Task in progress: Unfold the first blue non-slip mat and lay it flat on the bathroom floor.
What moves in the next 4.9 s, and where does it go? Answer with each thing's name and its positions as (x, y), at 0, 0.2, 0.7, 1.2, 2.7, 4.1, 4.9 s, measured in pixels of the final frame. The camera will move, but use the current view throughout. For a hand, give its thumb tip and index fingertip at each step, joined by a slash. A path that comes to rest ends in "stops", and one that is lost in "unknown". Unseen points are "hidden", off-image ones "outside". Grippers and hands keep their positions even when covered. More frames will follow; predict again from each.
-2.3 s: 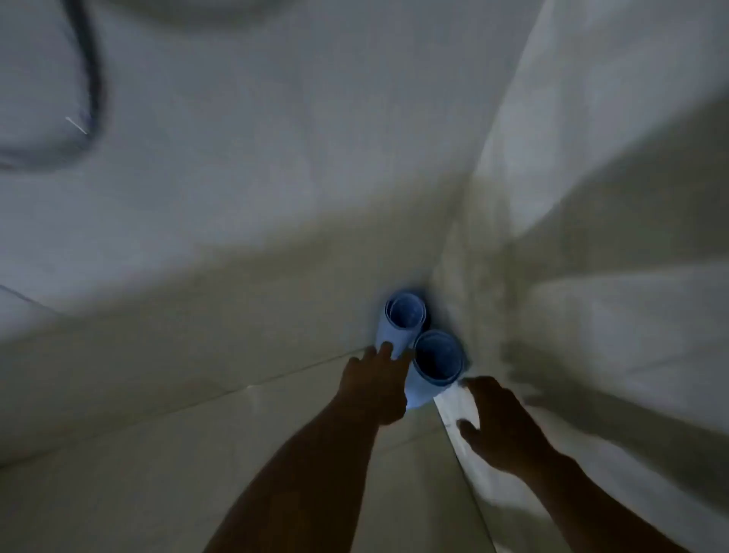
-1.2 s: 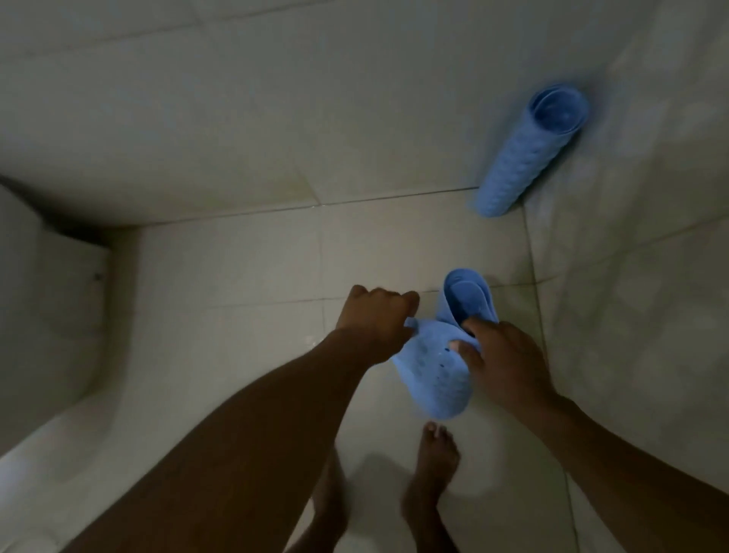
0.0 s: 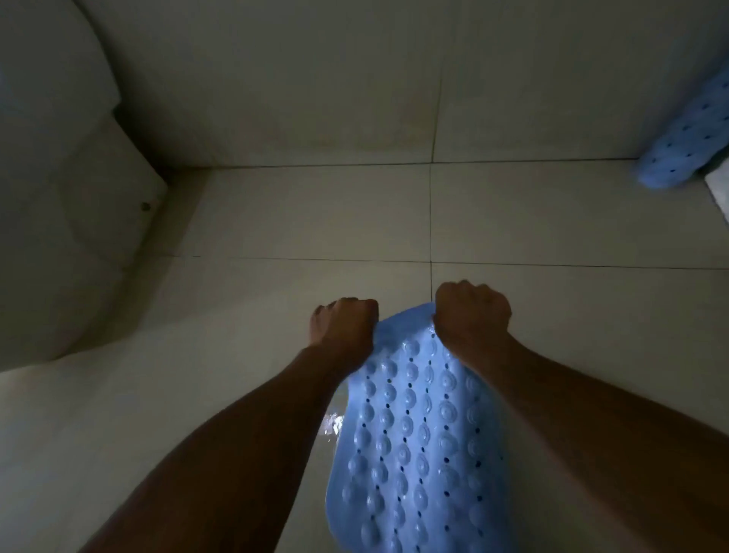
blue non-slip bath mat: (416, 439) (421, 413) (420, 426) (433, 443) (462, 431) (470, 382) (470, 382)
left hand: (364, 324)/(372, 317) (393, 340)/(388, 321) (395, 380)/(390, 342) (395, 399)/(382, 356) (442, 423)/(413, 366) (432, 387)/(404, 338) (419, 377)/(385, 334)
right hand: (446, 303)/(450, 305) (425, 289)/(444, 281) (448, 345)/(469, 364) (464, 378)/(483, 367) (537, 362)/(569, 378) (530, 377)/(558, 348) (529, 379)/(555, 360)

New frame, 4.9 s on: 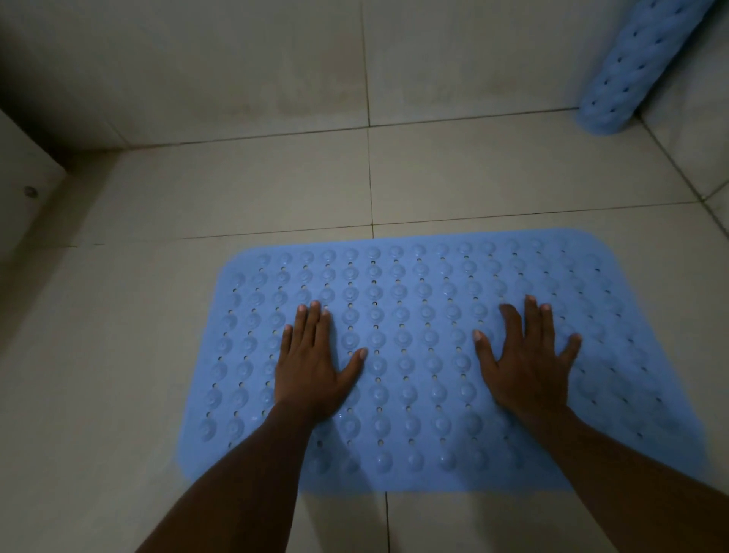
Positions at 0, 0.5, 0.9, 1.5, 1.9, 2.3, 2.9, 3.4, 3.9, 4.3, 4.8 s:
left hand: (360, 348)/(321, 306) (360, 347)/(319, 309) (359, 332)/(322, 309) (466, 280)/(436, 247) (470, 277)/(438, 239) (469, 281)/(438, 242) (465, 297)/(435, 251) (311, 325)/(286, 284) (285, 285)/(256, 261) (292, 284)/(258, 260) (293, 286)/(257, 260)
right hand: (485, 336)/(511, 313) (481, 334)/(509, 309) (484, 328)/(507, 305) (525, 264)/(540, 245) (522, 267)/(538, 247) (523, 266)/(538, 245) (516, 271)/(534, 248) (385, 301)/(399, 271) (330, 286)/(337, 254) (329, 284)/(355, 252) (325, 286)/(353, 253)

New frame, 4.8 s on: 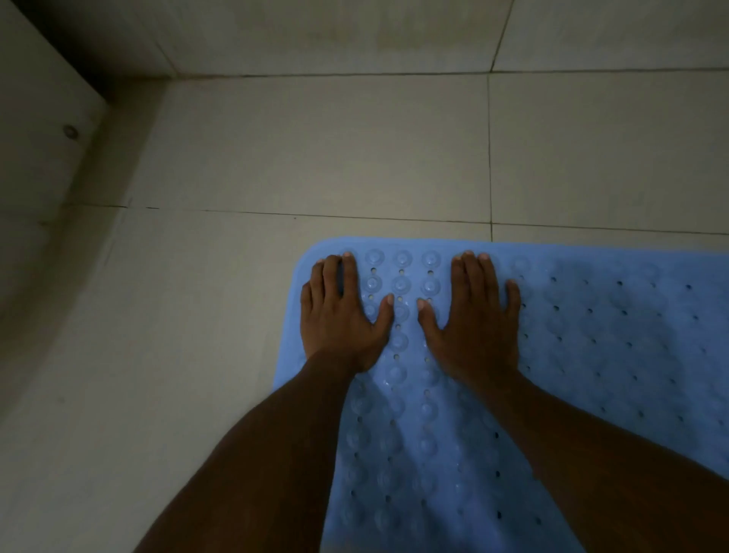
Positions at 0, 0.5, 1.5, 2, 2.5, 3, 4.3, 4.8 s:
left hand: (387, 296)/(343, 254) (385, 369)/(343, 323) (372, 430)/(359, 374) (381, 425)/(360, 365) (381, 424)/(359, 370) (556, 532)/(507, 431) (688, 511)/(675, 432) (710, 525)/(667, 444)
right hand: (429, 301)/(467, 260) (426, 347)/(452, 299) (415, 427)/(409, 373) (413, 428)/(406, 372) (414, 433)/(414, 384) (657, 527)/(665, 471) outside outside

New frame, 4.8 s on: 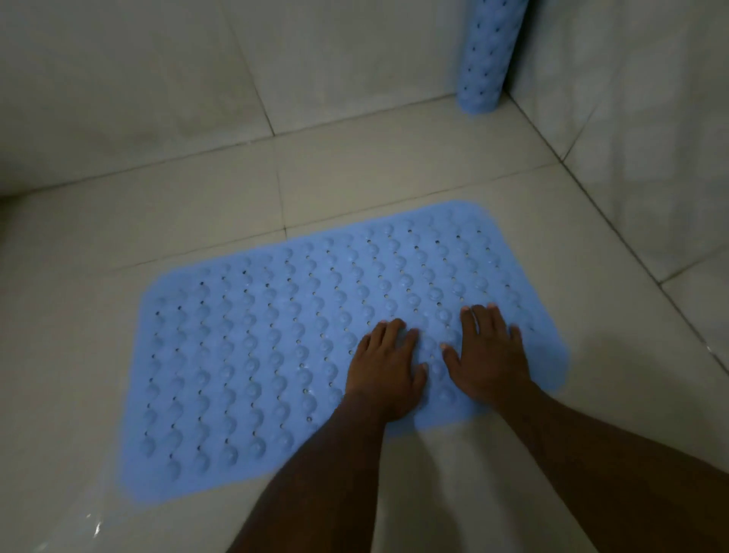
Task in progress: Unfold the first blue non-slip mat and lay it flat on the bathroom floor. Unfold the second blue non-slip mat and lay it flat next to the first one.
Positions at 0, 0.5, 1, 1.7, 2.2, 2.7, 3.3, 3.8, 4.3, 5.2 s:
blue non-slip bath mat: (491, 51) (491, 51) (491, 51) (491, 51) (491, 51) (491, 51) (491, 51) (491, 51) (491, 51) (475, 102)
left hand: (425, 363)/(410, 330) (184, 90)/outside unknown
right hand: (449, 346)/(469, 320) (276, 48)/outside unknown

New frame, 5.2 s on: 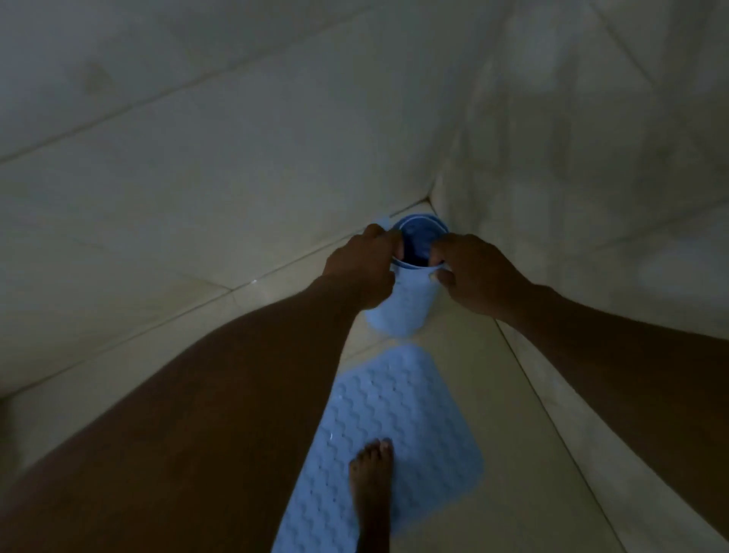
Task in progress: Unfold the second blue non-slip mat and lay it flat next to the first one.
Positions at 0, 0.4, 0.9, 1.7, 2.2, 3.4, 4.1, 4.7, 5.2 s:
blue non-slip bath mat: (408, 279) (417, 419) outside outside outside outside outside outside outside
left hand: (392, 271)/(397, 242) (395, 439)/(387, 403) outside outside outside outside outside outside outside
right hand: (438, 271)/(436, 264) (442, 443)/(450, 451) outside outside outside outside outside outside outside

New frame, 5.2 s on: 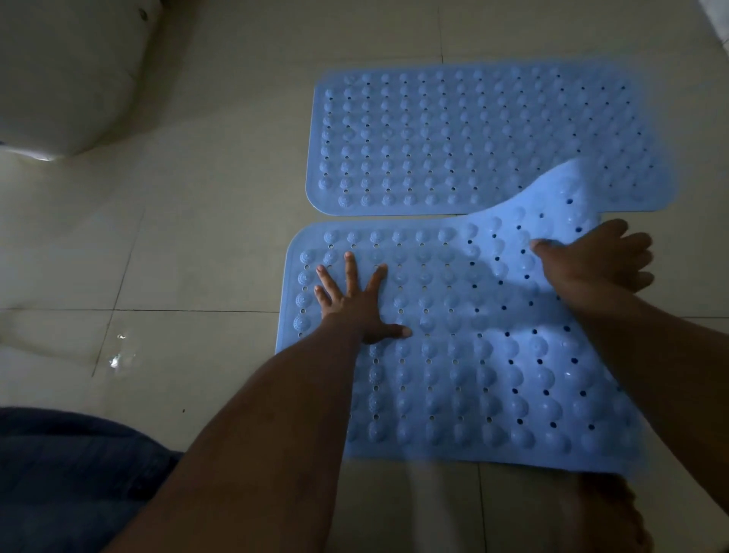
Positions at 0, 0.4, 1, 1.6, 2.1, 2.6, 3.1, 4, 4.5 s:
blue non-slip bath mat: (456, 336) (456, 337) (489, 329) (492, 330) (499, 334) stops
left hand: (413, 335)/(382, 264) (415, 334)/(386, 261) (462, 322)/(397, 255) (464, 316)/(403, 247) (478, 321)/(417, 249) (475, 303)/(417, 245) (425, 277)/(393, 240) (374, 266)/(368, 233) (405, 277)/(395, 242)
right hand: (538, 239)/(614, 240) (532, 210)/(553, 247) (569, 268)/(614, 262) (548, 286)/(581, 266) (564, 291)/(592, 271) (542, 279)/(577, 259) (492, 271)/(507, 246) (402, 255)/(400, 228) (444, 275)/(452, 249)

